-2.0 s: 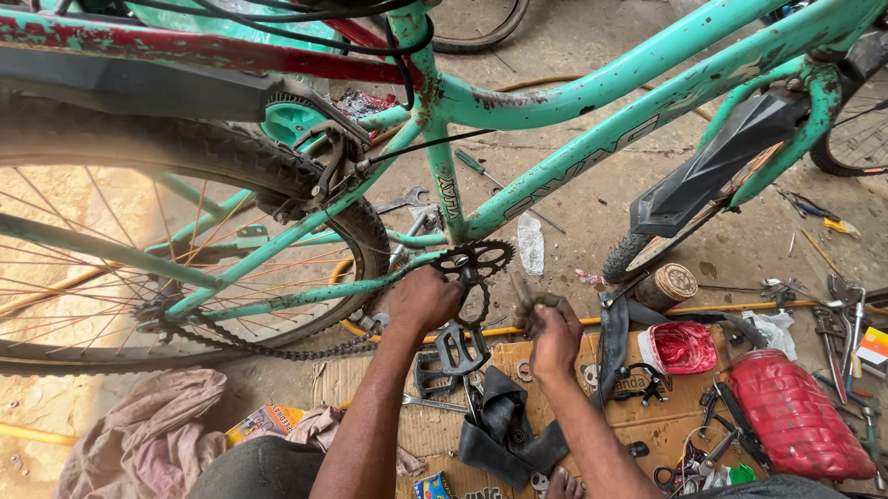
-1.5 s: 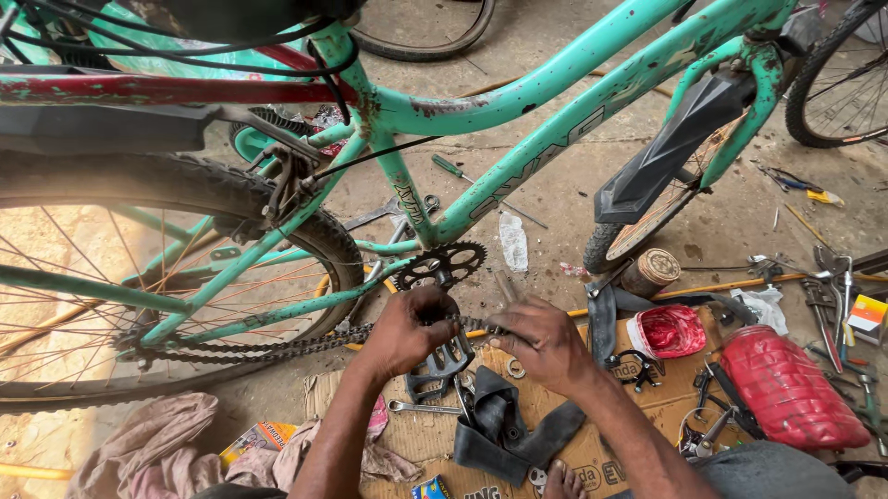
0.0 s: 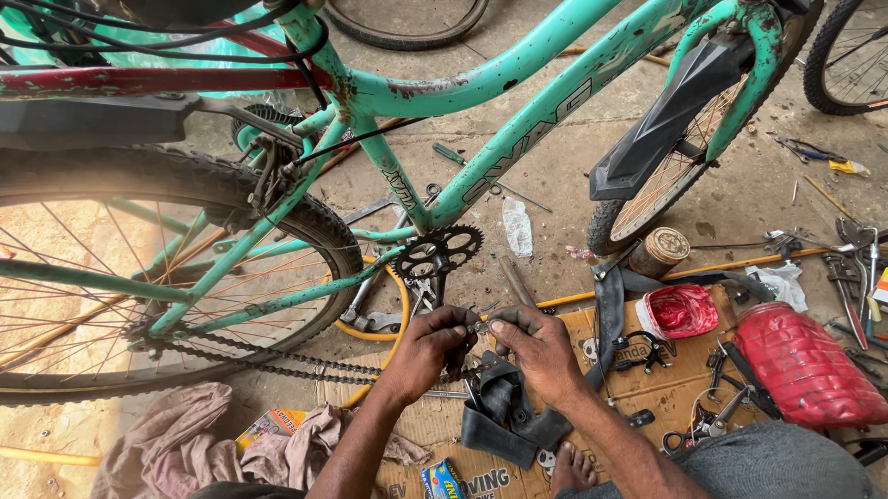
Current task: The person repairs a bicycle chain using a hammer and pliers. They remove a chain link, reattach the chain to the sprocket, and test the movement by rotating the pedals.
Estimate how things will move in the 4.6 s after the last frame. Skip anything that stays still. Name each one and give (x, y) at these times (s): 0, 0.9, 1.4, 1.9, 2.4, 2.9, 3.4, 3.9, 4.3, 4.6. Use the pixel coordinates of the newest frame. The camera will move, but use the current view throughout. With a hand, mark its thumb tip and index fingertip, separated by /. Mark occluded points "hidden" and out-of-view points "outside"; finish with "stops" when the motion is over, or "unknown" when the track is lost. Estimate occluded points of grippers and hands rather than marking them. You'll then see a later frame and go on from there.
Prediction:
bicycle chain: (347, 371) (319, 316) (313, 322) (350, 325) (263, 343) (251, 327) (228, 274) (226, 282) (292, 286) (343, 298)
left hand: (463, 328)/(475, 330) (404, 299)/(415, 291) (388, 280)/(378, 265) (339, 330)/(334, 316) (197, 352)/(161, 353) (126, 362)/(121, 362) (117, 328)/(113, 322) (120, 339)/(119, 330) (153, 356)/(151, 343) (282, 286)/(287, 276)
right hand: (496, 327)/(489, 322) (485, 291)/(485, 281) (480, 276)/(485, 275) (481, 278)/(476, 271) (293, 344)/(292, 323) (291, 323)/(297, 311) (261, 260)/(260, 244) (267, 273)/(271, 257) (397, 266)/(390, 257) (438, 280)/(442, 271)

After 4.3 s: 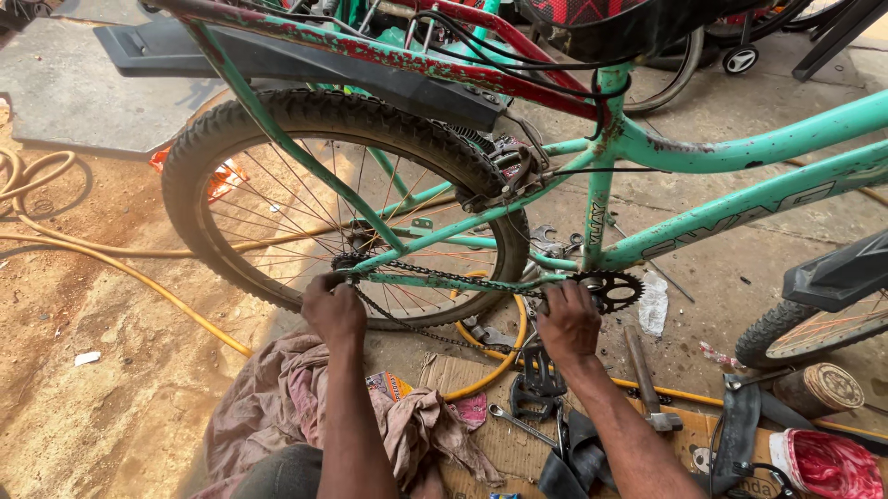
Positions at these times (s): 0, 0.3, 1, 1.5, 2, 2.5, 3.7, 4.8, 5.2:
bicycle chain: (458, 279) (506, 310) (466, 300) (497, 277) (506, 259) (507, 257) (484, 270) (468, 266) (513, 267)
black pedal with crank and chainring: (542, 371) (542, 371) (542, 371) (542, 371) (542, 371) (542, 371) (652, 370) stops
left hand: (337, 287)/(338, 276) (478, 274)/(481, 268) (517, 363)/(513, 364) (551, 323)/(556, 306) (568, 301)/(570, 279) (565, 286)/(568, 260) (545, 275)/(560, 266) (533, 269)/(526, 259) (414, 212)/(395, 206)
right hand: (549, 301)/(549, 290) (577, 331)/(585, 325) (580, 343)/(585, 335) (624, 315)/(629, 303) (626, 300)/(629, 288) (633, 301)/(639, 292) (652, 367)/(650, 369) (659, 362)/(657, 360) (656, 357)/(660, 358)

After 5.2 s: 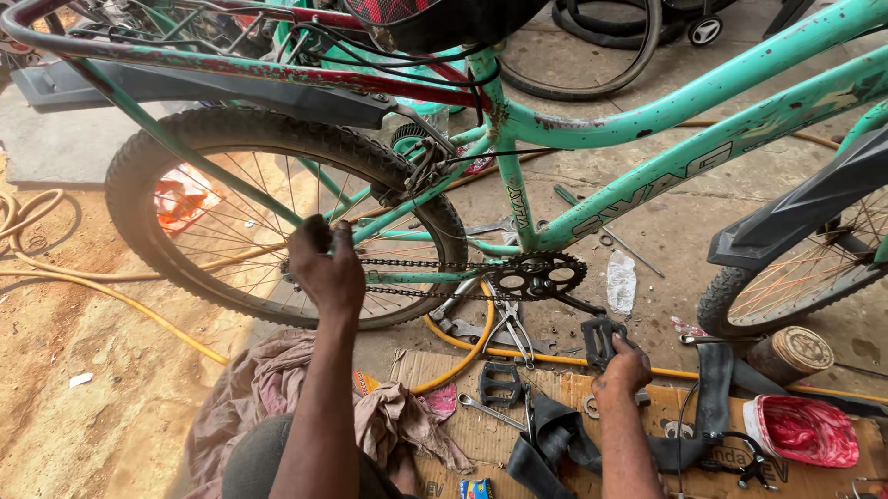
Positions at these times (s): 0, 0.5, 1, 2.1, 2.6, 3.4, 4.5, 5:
black pedal with crank and chainring: (605, 342) (617, 335) (629, 320) (617, 332) stops
silver wrench: (493, 412) (493, 412) (493, 412) (462, 402) (361, 318) (372, 343) hidden (445, 317)
turquoise bicycle: (513, 187) (513, 187) (513, 187) (548, 185) (548, 180) (525, 189) (539, 189) (562, 194)
left hand: (341, 223)/(323, 219) (391, 209)/(376, 215) (403, 207)/(381, 229) (350, 243)/(355, 248) (354, 228)/(356, 228) (342, 215)/(361, 227) (221, 229)/(223, 230) (379, 282)/(371, 278)
right hand: (618, 335)/(624, 334) (606, 326)/(611, 333) (622, 322)/(630, 322) (477, 416)/(476, 406) (368, 331)/(373, 318) (381, 336)/(390, 367) (227, 327)/(221, 299) (475, 315)/(482, 300)

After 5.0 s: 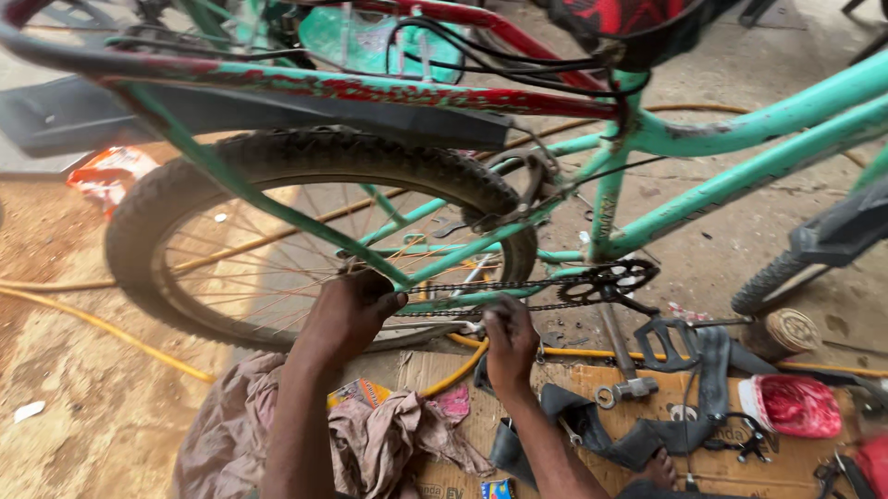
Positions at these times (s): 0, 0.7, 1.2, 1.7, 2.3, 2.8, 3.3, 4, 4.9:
black pedal with crank and chainring: (667, 342) (676, 347) (672, 345) (584, 364) (660, 344) (740, 310) (727, 266) (724, 302) (788, 277)
silver wrench: (469, 327) (352, 345) stops
turquoise bicycle: (608, 197) (614, 198) (597, 188) (597, 196) (584, 194) (585, 193) (580, 194) (587, 204) (582, 192)
left hand: (402, 296)/(388, 291) (453, 229)/(432, 222) (477, 234)/(455, 234) (483, 243)/(453, 251) (470, 239)/(443, 244) (474, 238)/(445, 241) (471, 240)/(448, 239) (449, 254)/(429, 238) (422, 273)/(411, 276)
right hand: (489, 318)/(495, 301) (727, 360)/(706, 344) (617, 318)/(618, 315) (585, 302)/(582, 300) (630, 340)/(643, 339) (712, 311)/(716, 303) (680, 299)/(672, 292) (735, 266)/(725, 264) (590, 314)/(587, 307)

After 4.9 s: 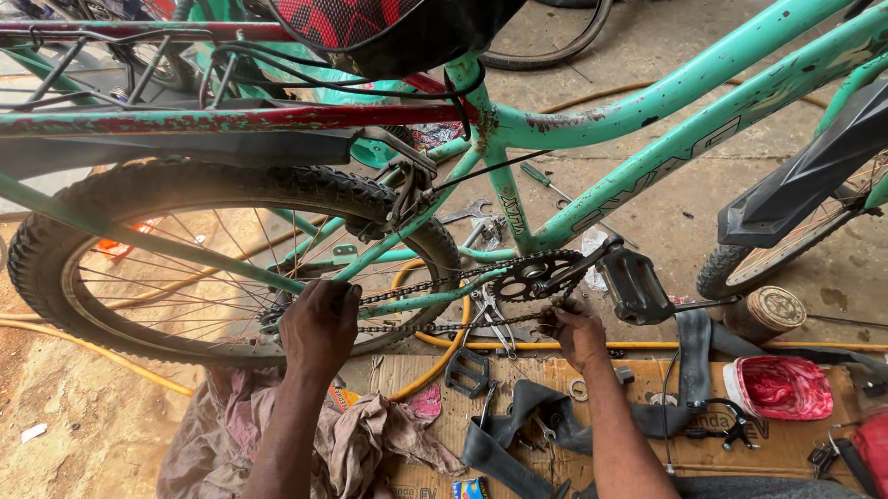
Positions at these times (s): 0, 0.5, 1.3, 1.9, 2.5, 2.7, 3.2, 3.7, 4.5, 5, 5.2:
bicycle chain: (416, 290) (401, 294) (412, 284) (402, 305) (399, 300) (372, 306) (414, 297) (395, 304) (399, 302) (379, 298) (381, 288)
black pedal with crank and chainring: (635, 287) (635, 287) (635, 287) (635, 287) (482, 364) (502, 361) stops
left hand: (356, 288)/(347, 292) (506, 282)/(505, 262) (534, 255)/(535, 241) (520, 272)/(525, 253) (316, 329)/(314, 343) (252, 349)/(252, 350) (252, 327)/(297, 332) (196, 319)/(210, 334) (236, 320)/(237, 327) (242, 331)/(237, 329) (299, 296)/(292, 290)
right hand: (560, 311)/(558, 303) (590, 277)/(597, 261) (579, 273)/(574, 255) (582, 290)/(588, 273) (494, 357)/(494, 351) (430, 328)/(434, 322) (326, 318)/(346, 306) (328, 331)/(342, 321) (330, 306)/(336, 300) (564, 272)/(568, 269) (544, 307)/(545, 300)

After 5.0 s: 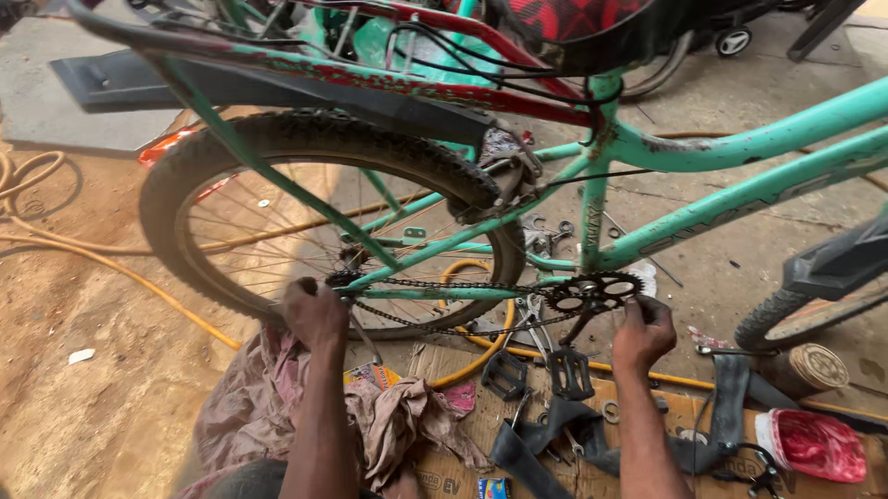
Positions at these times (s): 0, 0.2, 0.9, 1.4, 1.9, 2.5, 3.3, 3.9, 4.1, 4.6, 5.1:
bicycle chain: (458, 287) (462, 278) (462, 269) (479, 268) (482, 270) (491, 271) (487, 276) (466, 272) (439, 275) (499, 285) (505, 279)
black pedal with crank and chainring: (570, 373) (570, 373) (570, 373) (570, 373) (570, 373) (570, 373) (570, 373) (570, 373) (667, 342) (674, 377) (707, 364)
left hand: (320, 292)/(315, 290) (391, 269)/(386, 263) (544, 294)/(547, 274) (541, 289)/(548, 277) (537, 290)/(549, 275) (538, 301)/(544, 282) (531, 288)/(537, 274) (539, 289)/(535, 273) (501, 287)/(494, 271) (475, 284)/(451, 291) (465, 283)/(449, 288)
right hand: (625, 302)/(629, 300) (592, 333)/(594, 326) (564, 328)/(560, 327) (618, 319)/(614, 312) (618, 318)/(616, 311) (632, 312)/(642, 307) (636, 313)/(627, 298) (634, 298)/(642, 289) (638, 312)/(645, 307) (676, 358)/(679, 353) (697, 363)/(718, 354)

